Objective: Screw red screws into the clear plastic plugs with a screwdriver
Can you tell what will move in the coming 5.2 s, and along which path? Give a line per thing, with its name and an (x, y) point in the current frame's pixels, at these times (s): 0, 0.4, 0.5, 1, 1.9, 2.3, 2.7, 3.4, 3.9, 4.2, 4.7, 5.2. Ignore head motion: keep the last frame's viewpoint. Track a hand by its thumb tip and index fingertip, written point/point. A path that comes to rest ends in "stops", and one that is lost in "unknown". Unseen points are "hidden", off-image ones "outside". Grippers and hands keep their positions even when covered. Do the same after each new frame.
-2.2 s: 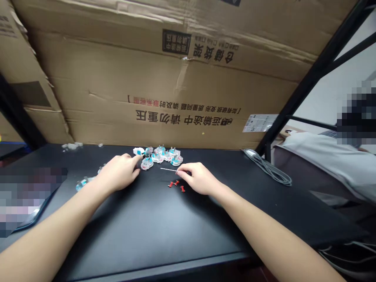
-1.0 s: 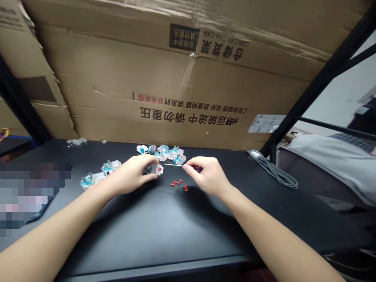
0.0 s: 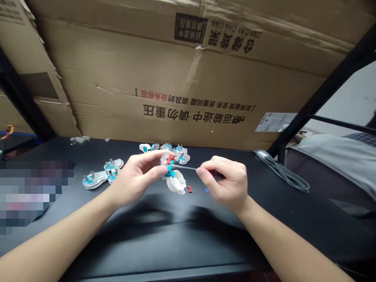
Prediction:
screwdriver with red and purple handle: (196, 169) (193, 168) (190, 173) (187, 167) (200, 165) (200, 162) (200, 159) (196, 163) (196, 162) (197, 163) (196, 164) (195, 167)
clear plug with teal insert and white cover: (172, 172) (168, 168) (164, 166) (168, 182) (169, 177) (167, 169) (166, 168) (167, 168) (169, 170) stops
left hand: (170, 167)/(177, 156) (169, 170)/(173, 158) (168, 173)/(172, 160) (172, 164)/(176, 167) (170, 161)/(177, 162) (168, 164)/(171, 166) (168, 166)/(171, 163) (167, 165)/(172, 159) (172, 170)/(175, 160) (172, 170)/(175, 164) (171, 170)/(176, 161) (169, 171)/(177, 160)
right hand: (200, 167)/(201, 178) (194, 168)/(197, 179) (189, 171)/(194, 188) (190, 168)/(198, 178) (207, 163)/(207, 160) (208, 157)/(210, 149) (208, 161)/(215, 145) (200, 168)/(199, 159) (200, 163)/(198, 167) (201, 164)/(199, 169) (198, 165)/(198, 170) (197, 165)/(196, 174)

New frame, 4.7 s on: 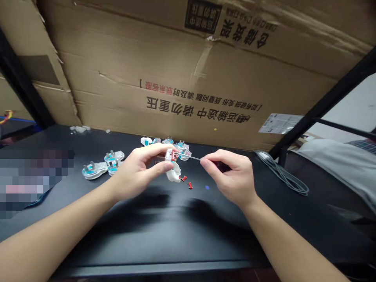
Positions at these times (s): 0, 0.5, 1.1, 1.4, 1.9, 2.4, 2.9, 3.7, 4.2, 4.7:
screwdriver with red and purple handle: (200, 160) (199, 163) (196, 165) (197, 164) (204, 160) (205, 156) (202, 159) (202, 170) (202, 169) (195, 172)
clear plug with teal insert and white cover: (172, 164) (173, 167) (170, 167) (174, 178) (171, 165) (170, 162) (170, 162) (180, 173) stops
small red cord clamp with screws: (175, 156) (174, 157) (174, 161) (176, 159) (173, 155) (171, 153) (172, 154) (185, 174) stops
left hand: (174, 164)/(180, 155) (173, 165)/(181, 154) (173, 169)/(178, 160) (177, 160)/(182, 166) (173, 164)/(178, 155) (172, 162)/(175, 154) (172, 163)/(176, 152) (180, 185)/(190, 168) (181, 183)/(189, 167) (180, 183)/(189, 171)
right hand: (202, 160)/(202, 166) (201, 161)/(199, 170) (197, 164)/(198, 178) (201, 166)/(205, 174) (211, 152)/(209, 150) (210, 158)/(217, 143) (203, 162)/(209, 147) (186, 171)/(188, 182) (184, 176)/(188, 178) (182, 181)/(188, 186)

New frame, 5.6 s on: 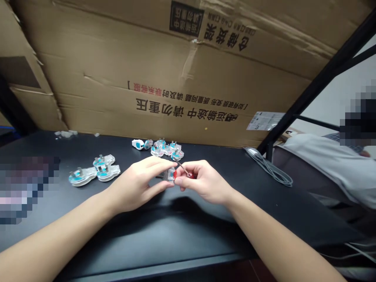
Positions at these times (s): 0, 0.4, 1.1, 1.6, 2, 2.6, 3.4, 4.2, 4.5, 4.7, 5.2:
screwdriver with red and purple handle: (186, 172) (187, 172) (192, 169) (178, 169) (196, 159) (185, 158) (194, 164) (185, 163) (185, 165) stops
clear plug with teal insert and white cover: (170, 175) (170, 174) (170, 177) (154, 165) (130, 164) (125, 164) (111, 162) stops
clear plug with teal insert and white cover: (177, 155) (177, 155) (177, 155) (177, 155) (177, 155) (175, 157) (175, 161) (166, 166) (165, 168) (162, 166) (163, 171)
left hand: (170, 182)/(176, 168) (170, 183)/(176, 168) (172, 186)/(179, 171) (162, 169)/(161, 157) (133, 167)/(136, 162) (149, 165)/(151, 150) (170, 168)/(172, 158) (161, 159)/(169, 150) (161, 160)/(169, 150) (161, 162)/(168, 153) (166, 166)/(170, 167)
right hand: (172, 182)/(178, 186) (174, 179)/(177, 187) (174, 176)/(179, 180) (178, 175)/(179, 178) (188, 161)/(186, 157) (177, 162)/(179, 153) (181, 169)/(184, 159) (188, 163)/(185, 172) (188, 164)/(185, 175) (186, 164)/(186, 177) (188, 166)/(195, 179)

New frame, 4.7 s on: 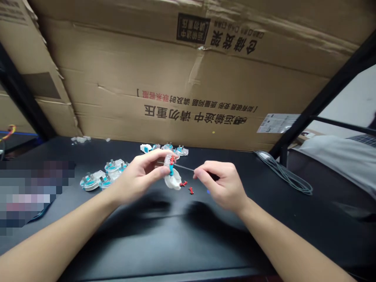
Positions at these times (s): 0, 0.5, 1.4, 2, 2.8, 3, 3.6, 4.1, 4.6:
screwdriver with red and purple handle: (194, 170) (195, 172) (207, 165) (204, 163) (202, 163) (200, 165) (197, 171) (202, 163) (209, 165)
clear plug with teal insert and white cover: (172, 172) (173, 177) (171, 171) (169, 167) (173, 170) (173, 172) (170, 171) (175, 174) (177, 178)
small red cord clamp with screws: (173, 160) (175, 166) (172, 161) (169, 158) (172, 163) (173, 166) (175, 170) (173, 163) (173, 166)
left hand: (170, 167)/(177, 158) (175, 172)/(179, 172) (174, 169)/(177, 158) (172, 168)/(173, 154) (173, 174)/(177, 159) (174, 174)/(178, 161) (170, 178)/(179, 166) (175, 167)/(180, 163) (174, 170)/(179, 166)
right hand: (195, 170)/(195, 183) (197, 172)/(204, 185) (211, 164)/(219, 148) (210, 164)/(215, 150) (205, 164)/(202, 166) (203, 166)/(200, 169) (196, 169)/(201, 183) (207, 162)/(206, 161) (210, 165)/(217, 153)

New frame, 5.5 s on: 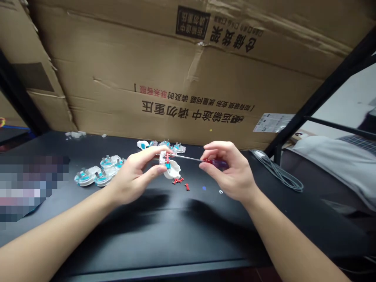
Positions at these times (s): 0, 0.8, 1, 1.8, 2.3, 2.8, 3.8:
screwdriver with red and purple handle: (200, 160) (202, 169) (201, 168) (200, 177) (202, 178) (195, 200) (198, 176)
clear plug with teal insert and white cover: (169, 164) (180, 178) (180, 178) (175, 176) (174, 178) (176, 186) (174, 182)
small red cord clamp with screws: (167, 158) (184, 176) (184, 176) (183, 175) (183, 173) (181, 174) (181, 177)
left hand: (166, 167)/(172, 153) (178, 185)/(189, 170) (177, 184)/(189, 170) (180, 179)/(183, 167) (181, 178)/(182, 168) (182, 173)/(182, 171) (183, 181)/(182, 172)
right hand: (202, 163)/(203, 151) (180, 180)/(183, 182) (181, 179)/(183, 182) (184, 173)/(182, 176) (186, 173)/(182, 175) (187, 179)/(183, 178) (179, 179)/(180, 184)

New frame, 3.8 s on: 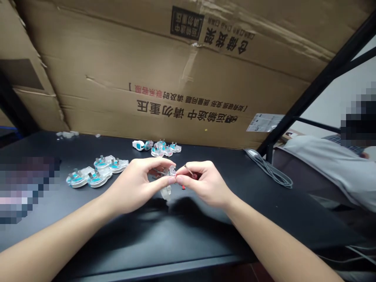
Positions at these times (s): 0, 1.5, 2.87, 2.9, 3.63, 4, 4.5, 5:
screwdriver with red and purple handle: (193, 174) (192, 168) (197, 169) (198, 169) (198, 165) (193, 167) (187, 160) (187, 160)
clear plug with teal insert and white cover: (169, 180) (172, 175) (174, 179) (175, 179) (176, 178) (155, 163) (123, 164) (116, 169)
small red cord clamp with screws: (176, 175) (177, 176) (179, 179) (180, 179) (178, 177) (181, 173) (185, 178) (185, 178)
left hand: (178, 179)/(177, 170) (176, 179)/(176, 166) (181, 183)/(180, 169) (181, 182)/(181, 169) (180, 177)/(181, 166) (160, 151)/(160, 147) (129, 168)/(135, 164) (139, 148)/(141, 145)
right hand: (174, 178)/(175, 183) (177, 172)/(179, 183) (176, 184)/(176, 183) (176, 184)/(177, 183) (176, 180)/(176, 182) (181, 174)/(180, 180) (185, 163)/(182, 170) (186, 161)/(185, 169)

